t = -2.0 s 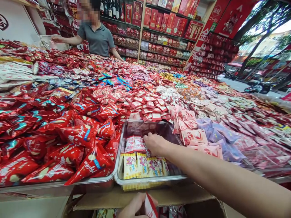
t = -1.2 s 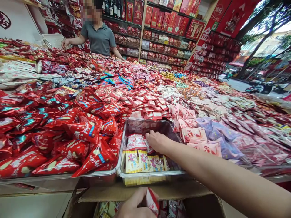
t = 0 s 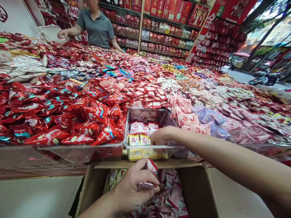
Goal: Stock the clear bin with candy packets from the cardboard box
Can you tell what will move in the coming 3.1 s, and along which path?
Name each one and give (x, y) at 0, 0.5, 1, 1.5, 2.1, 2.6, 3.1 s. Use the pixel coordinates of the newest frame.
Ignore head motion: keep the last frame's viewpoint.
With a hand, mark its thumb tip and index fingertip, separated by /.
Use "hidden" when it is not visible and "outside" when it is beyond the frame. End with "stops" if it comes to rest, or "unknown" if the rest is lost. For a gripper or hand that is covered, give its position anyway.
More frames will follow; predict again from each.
red-edged white candy packet: (152, 167) (152, 166) (154, 167) (163, 189) (142, 119) (133, 126) (133, 129)
red-edged white candy packet: (147, 185) (148, 185) (143, 175) (146, 176) (148, 183) (152, 180) (151, 175)
left hand: (157, 190)/(160, 189) (157, 190)/(159, 190) (155, 187)/(147, 160) (159, 187)/(153, 167) (153, 180)/(155, 166) (157, 179)/(156, 166) (154, 176)/(149, 158)
right hand: (160, 159)/(159, 154) (159, 142)/(160, 141) (158, 175)/(159, 176) (172, 193)/(162, 171) (141, 119)/(143, 119) (135, 125)/(135, 122) (137, 124)/(139, 127)

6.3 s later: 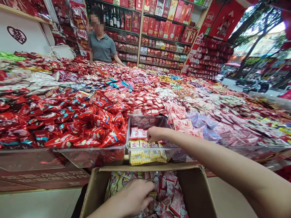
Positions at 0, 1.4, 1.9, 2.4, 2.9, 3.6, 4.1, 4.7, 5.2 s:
left hand: (151, 200)/(153, 197) (149, 200)/(148, 197) (150, 201)/(148, 197) (149, 201)/(148, 196) (148, 202)/(148, 196) (147, 201)/(147, 197) (144, 203)/(146, 196) outside/(150, 208) (156, 203)/(157, 177)
right hand: (152, 143)/(150, 142) (146, 146)/(145, 146) (150, 146)/(151, 146) (148, 145)/(147, 143) (142, 147)/(141, 145) (137, 152)/(140, 148) (161, 200)/(161, 199) outside/(149, 201) (158, 197)/(156, 188)

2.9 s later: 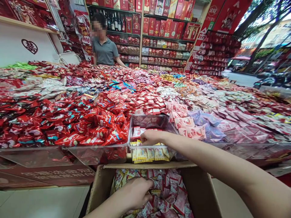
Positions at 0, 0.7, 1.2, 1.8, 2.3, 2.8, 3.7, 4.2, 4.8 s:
red-edged white candy packet: hidden hidden hidden hidden (157, 191) (163, 181) (161, 177) (150, 127) (149, 132)
yellow candy packet: hidden hidden hidden hidden hidden hidden (157, 209) (156, 202) (159, 196)
red-edged white candy packet: hidden hidden hidden hidden hidden hidden (149, 184) (145, 181) (143, 179)
left hand: (150, 198)/(150, 193) (149, 197)/(149, 193) (147, 199)/(149, 193) outside/(154, 205) (157, 199)/(159, 175) (157, 184)/(156, 174) (160, 184)/(159, 187) (157, 180)/(155, 182) (155, 180)/(152, 178)
right hand: (144, 145)/(143, 144) (139, 150)/(142, 146) (161, 195)/(161, 194) outside/(153, 198) (160, 193)/(158, 184) (166, 181)/(165, 180) (165, 184)/(169, 180) (151, 129)/(154, 127) (149, 129)/(150, 127)

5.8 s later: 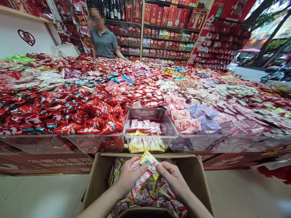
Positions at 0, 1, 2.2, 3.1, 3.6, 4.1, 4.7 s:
yellow candy packet: (151, 163) (150, 164) (139, 129) (136, 136) (134, 135) (132, 135) (129, 134)
red-edged white candy packet: (140, 182) (139, 190) (145, 192) (149, 192) hidden hidden (145, 177)
red-edged white candy packet: (136, 164) (138, 170) (146, 178) (147, 180) (148, 183) (148, 184) (135, 172)
left hand: (147, 164)/(146, 165) (151, 173)/(149, 166) (152, 185)/(154, 178) (152, 186)/(154, 179) (152, 188)/(154, 180) (153, 190)/(155, 181) (142, 170)/(144, 161)
right hand: (157, 166)/(154, 175) (151, 172)/(158, 175) (141, 127)/(139, 125) (140, 138)/(141, 135) (138, 138)/(139, 136) (134, 141)/(137, 144) (141, 123)/(143, 127)

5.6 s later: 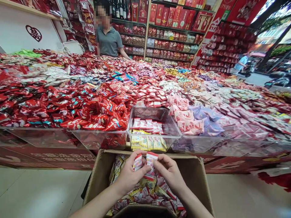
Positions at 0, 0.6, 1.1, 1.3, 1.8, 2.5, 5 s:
red-edged white candy packet: (151, 165) (154, 112) (141, 123) (142, 124) hidden hidden hidden
red-edged white candy packet: (138, 162) (147, 170) (144, 165) (145, 166) (134, 166) (151, 164) hidden
left hand: (151, 165)/(147, 154) (149, 169)/(151, 166) (145, 164)/(149, 163) (146, 163)/(148, 157) (142, 164)/(137, 148) (154, 171)/(149, 153) (144, 189)/(147, 186)
right hand: (153, 164)/(154, 163) (153, 113)/(155, 108) (142, 124)/(143, 121) (143, 123)/(144, 121) (144, 153)/(147, 154) (154, 165)/(151, 165) (159, 189)/(146, 174)

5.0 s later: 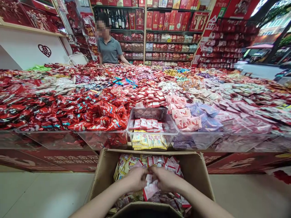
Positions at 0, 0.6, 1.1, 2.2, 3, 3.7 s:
red-edged pink candy packet: (151, 190) (155, 163) (151, 169) (151, 164) (153, 121) (154, 124)
red-edged white candy packet: hidden (142, 160) (139, 159) (137, 160) (133, 164) (136, 166)
left hand: (146, 185)/(149, 182) (148, 165)/(147, 160) (147, 161)/(143, 155) (148, 163)/(145, 157) (139, 165)/(140, 162) (141, 165)/(142, 163)
right hand: (160, 185)/(148, 171) (166, 167)/(164, 166) (158, 181)/(152, 179) (153, 174)/(155, 167) (154, 117)/(152, 115) (157, 125)/(156, 124)

